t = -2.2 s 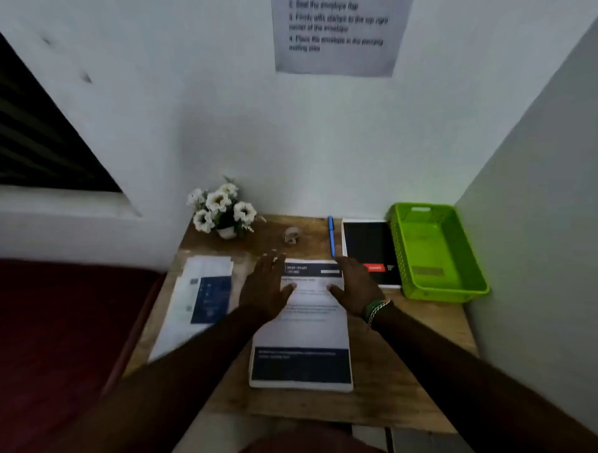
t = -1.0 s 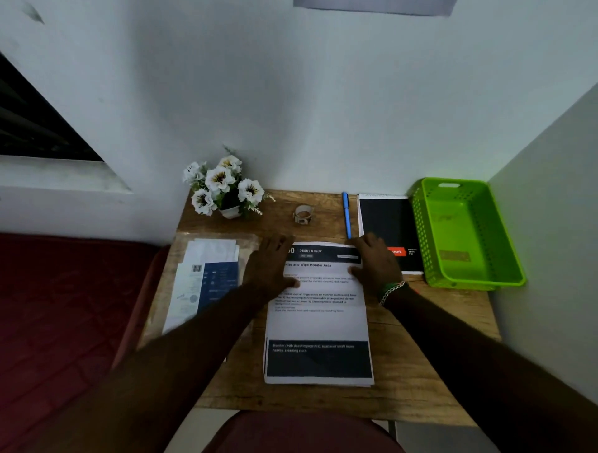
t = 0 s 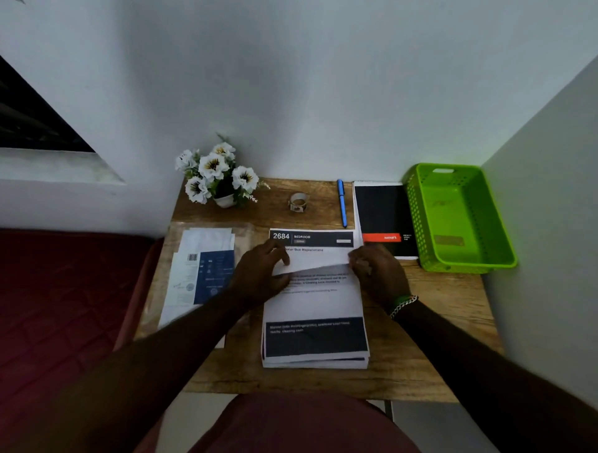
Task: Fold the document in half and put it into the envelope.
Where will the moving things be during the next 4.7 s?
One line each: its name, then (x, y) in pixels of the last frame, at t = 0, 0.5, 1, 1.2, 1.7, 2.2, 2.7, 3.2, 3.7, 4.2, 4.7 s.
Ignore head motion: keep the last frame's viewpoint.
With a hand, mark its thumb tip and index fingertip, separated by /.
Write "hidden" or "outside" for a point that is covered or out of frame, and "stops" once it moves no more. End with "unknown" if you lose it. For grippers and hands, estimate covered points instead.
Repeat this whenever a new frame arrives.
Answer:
printed document sheet: (314, 308) (312, 304) (308, 302) (313, 285) (326, 278) (312, 259) (310, 275) (314, 290) (312, 291) (321, 257) (323, 263)
left hand: (292, 277)/(287, 262) (289, 276)/(295, 249) (315, 252)/(310, 245) (320, 226)/(313, 228) (278, 219)/(276, 222) (286, 216)/(281, 217) (290, 238)/(286, 234) (297, 288)/(291, 273) (290, 287)/(297, 265) (317, 227)/(313, 229) (301, 235)/(301, 221)
right hand: (355, 264)/(353, 261) (335, 264)/(338, 256) (321, 256)/(320, 255) (324, 235)/(327, 237) (344, 237)/(345, 237) (354, 221)/(354, 221) (353, 244)/(358, 241) (350, 289)/(349, 283) (327, 264)/(329, 255) (331, 231)/(332, 232) (338, 237)/(339, 239)

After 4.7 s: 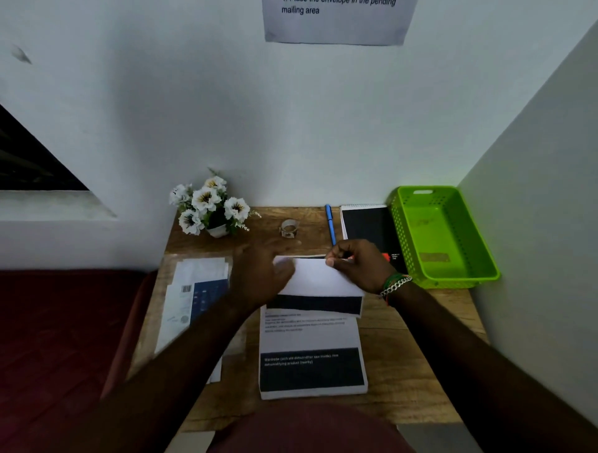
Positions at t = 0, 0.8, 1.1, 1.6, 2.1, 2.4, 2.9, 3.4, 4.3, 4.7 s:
printed document sheet: (315, 287) (313, 294) (311, 297) (308, 311) (308, 309) (306, 310) (305, 308) (302, 309) stops
left hand: (292, 261)/(292, 247) (296, 314)/(291, 300) (290, 312)/(294, 284) (314, 289)/(307, 289) (287, 293)/(286, 293) (279, 293)/(279, 294) (280, 312)/(281, 292) (287, 330)/(286, 310) (167, 398)/(154, 361) (171, 391)/(166, 354)
right hand: (328, 261)/(329, 263) (343, 308)/(341, 303) (332, 301)/(336, 295) (316, 290)/(315, 291) (326, 290)/(327, 290) (343, 296)/(346, 297) (331, 303)/(331, 290) (325, 320)/(321, 307) (193, 396)/(207, 391) (203, 386)/(214, 381)

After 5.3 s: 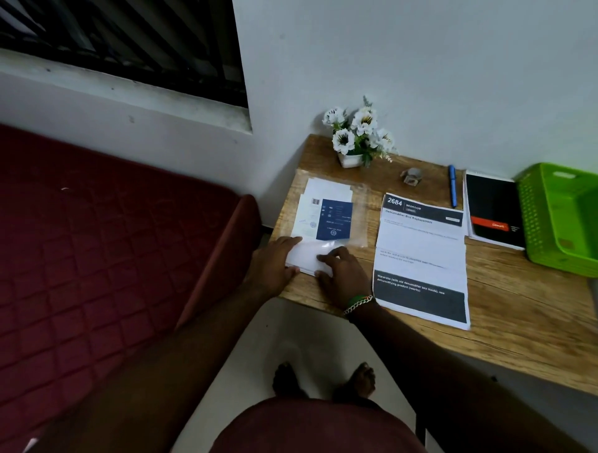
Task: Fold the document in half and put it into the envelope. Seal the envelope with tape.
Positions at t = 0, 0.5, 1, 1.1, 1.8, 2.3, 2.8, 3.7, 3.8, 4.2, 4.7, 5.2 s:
white envelope: (320, 230) (319, 232) (319, 233) (319, 235) (329, 237) (442, 200) (443, 231) (404, 215) (399, 213) (412, 218) (414, 218) (389, 212)
left hand: (298, 268)/(297, 237) (292, 268)/(296, 236) (293, 265)/(297, 238) (295, 260)/(297, 243) (318, 249)/(305, 234) (465, 233)/(439, 166) (473, 265)/(485, 197) (429, 242)/(447, 186) (433, 243)/(450, 188) (431, 248)/(444, 187) (418, 244)/(434, 189) (393, 235)/(404, 189)
right hand: (317, 272)/(321, 258) (321, 267)/(319, 259) (323, 273)/(322, 271) (320, 275)/(321, 267) (363, 233)/(361, 233) (487, 197)/(487, 202) (483, 231)/(505, 211) (460, 221)/(454, 214) (457, 222)/(452, 214) (457, 220)/(449, 220) (454, 218)/(453, 209) (445, 235)/(454, 223)

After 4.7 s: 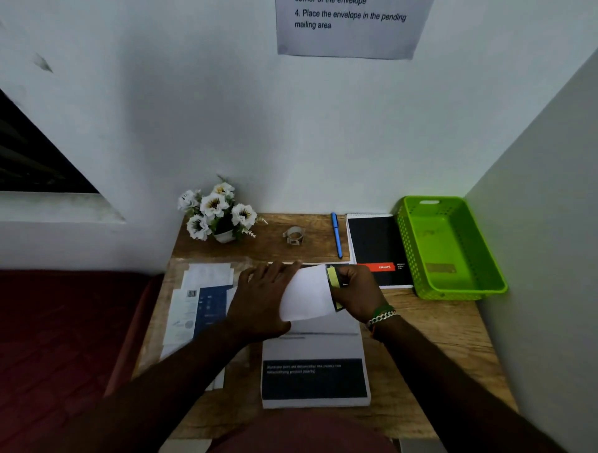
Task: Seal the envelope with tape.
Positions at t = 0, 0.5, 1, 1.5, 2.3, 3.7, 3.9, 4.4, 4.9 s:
printed document sheet: (320, 325) (314, 317) (311, 311) (347, 256) (336, 280) hidden hidden hidden hidden
white envelope: (283, 297) (262, 293) (256, 284) (257, 278) (261, 286) (280, 286) stops
left hand: (294, 326)/(296, 260) (269, 319)/(272, 263) (262, 317)/(262, 252) (266, 311)/(259, 246) (281, 315)/(277, 252) (305, 312)/(294, 249) (305, 310)/(295, 247) (309, 307)/(311, 255) (309, 311)/(313, 257)
right hand: (321, 289)/(318, 278) (328, 299)/(337, 282) (336, 308)/(341, 299) (374, 269)/(380, 270) (356, 271)/(358, 265) (343, 268)/(335, 264) (351, 264)/(352, 261) (339, 267)/(338, 269) (331, 272)/(334, 273)

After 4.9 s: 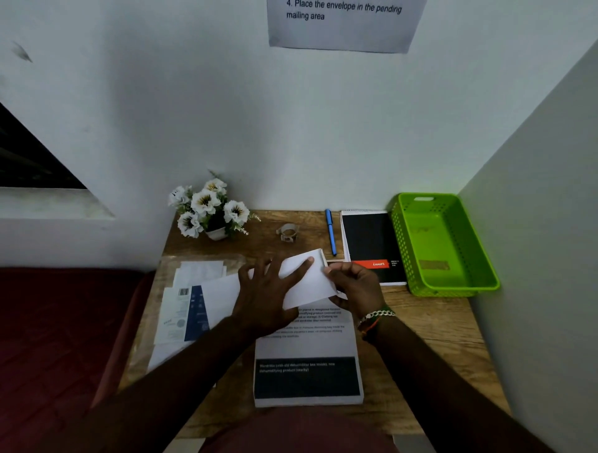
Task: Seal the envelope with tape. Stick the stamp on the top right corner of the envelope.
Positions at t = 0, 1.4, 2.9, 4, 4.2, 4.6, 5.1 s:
white envelope: (271, 286) (297, 279) (289, 287) stops
left hand: (302, 309)/(306, 254) (323, 234)/(318, 234) (242, 281)/(243, 276) (301, 242)/(282, 227) (298, 241)/(290, 231) (295, 242)/(291, 227) (298, 237)/(293, 227)
right hand: (325, 270)/(328, 271) (331, 257)/(334, 256) (344, 298)/(347, 292) (311, 231)/(306, 224) (308, 232)/(302, 227) (303, 233)/(304, 234) (307, 240)/(304, 235)

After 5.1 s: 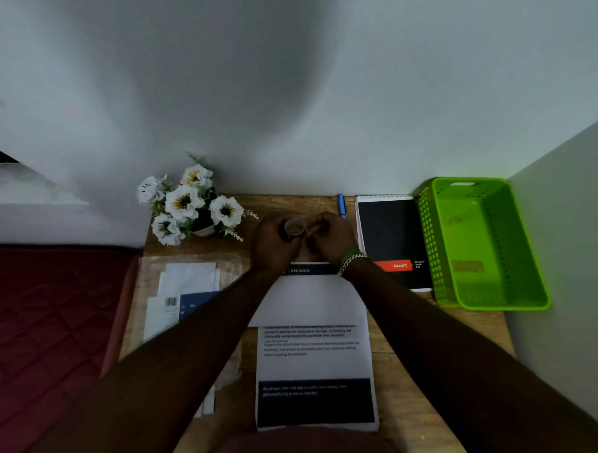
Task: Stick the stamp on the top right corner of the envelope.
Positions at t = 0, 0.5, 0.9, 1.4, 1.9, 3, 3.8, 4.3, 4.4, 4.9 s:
white envelope: (297, 300) (297, 300) (297, 300) (297, 300) (297, 300) (287, 341) stops
small roll of stamps: (295, 227) (295, 223) (294, 224) (295, 229) (290, 233) stops
postage stamp: hidden hidden (308, 224) (321, 224) (334, 251) (353, 321) (344, 318) stops
left hand: (305, 236)/(299, 222) (302, 236)/(291, 214) (303, 242)/(295, 216) (303, 247)/(299, 223) (297, 245)/(291, 222) (335, 339)/(333, 318) (336, 341)/(331, 317) (336, 340)/(334, 316) stops
right hand: (315, 236)/(312, 229) (310, 231)/(311, 228) (313, 225)/(316, 224) (329, 228)/(329, 228) (343, 257)/(346, 255) (358, 318)/(354, 317) (346, 311)/(346, 311) stops

